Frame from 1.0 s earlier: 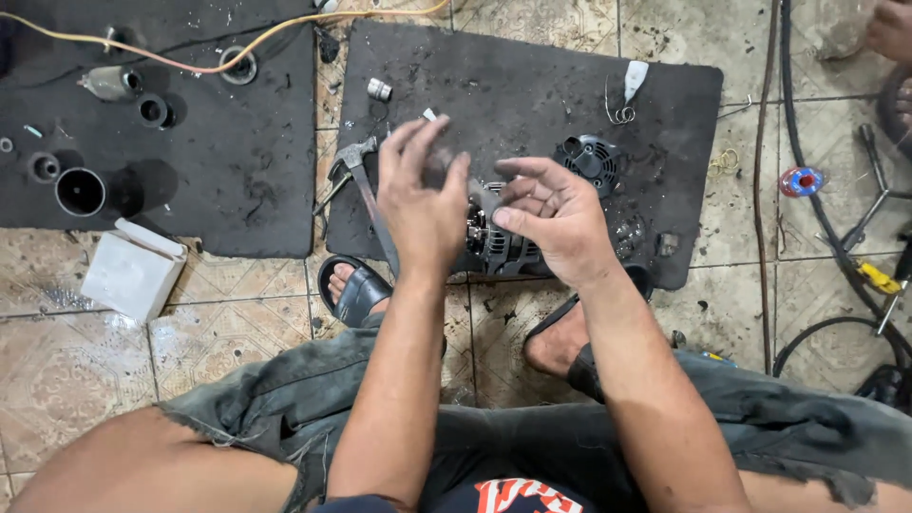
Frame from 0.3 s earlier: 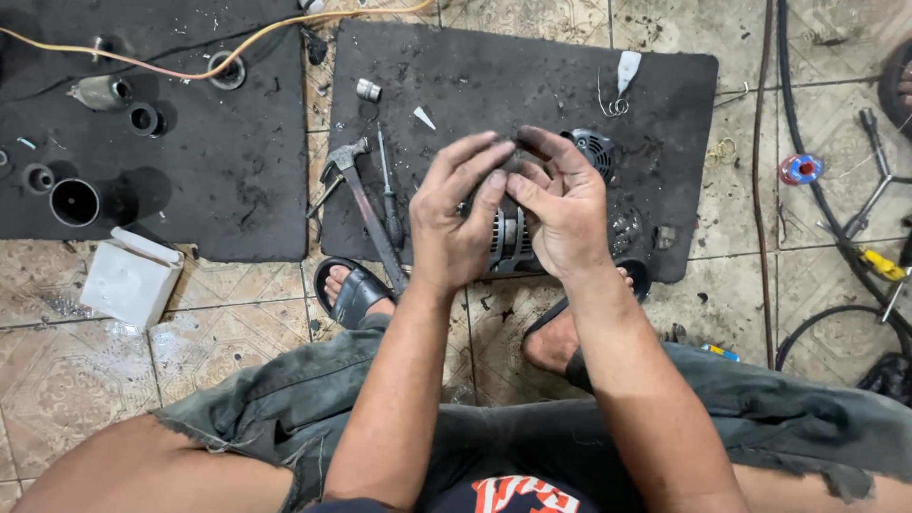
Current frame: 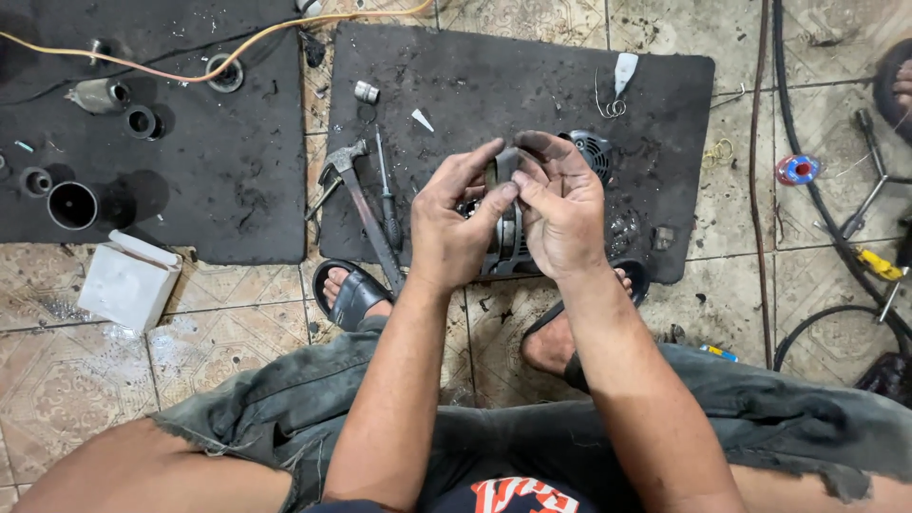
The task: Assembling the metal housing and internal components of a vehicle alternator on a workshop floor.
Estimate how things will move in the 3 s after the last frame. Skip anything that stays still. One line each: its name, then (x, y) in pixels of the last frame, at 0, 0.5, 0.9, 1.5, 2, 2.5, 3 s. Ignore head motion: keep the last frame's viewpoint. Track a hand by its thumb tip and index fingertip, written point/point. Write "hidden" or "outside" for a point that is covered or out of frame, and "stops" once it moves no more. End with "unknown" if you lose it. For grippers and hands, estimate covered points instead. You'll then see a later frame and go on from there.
small gray sandpaper strip: (504, 164) (454, 182) (453, 218) hidden hidden hidden hidden
left hand: (516, 188)/(499, 140) (442, 162)/(454, 153) (453, 218)/(455, 209) (452, 207)/(455, 199) (452, 201)/(455, 197) (459, 192)/(455, 211) (456, 203)/(453, 218)
right hand: (513, 175)/(527, 137) (518, 167)/(526, 148) (541, 201)/(537, 183) (539, 187)/(534, 169) (540, 187)/(532, 169) (531, 198)/(531, 175) (544, 198)/(531, 228)

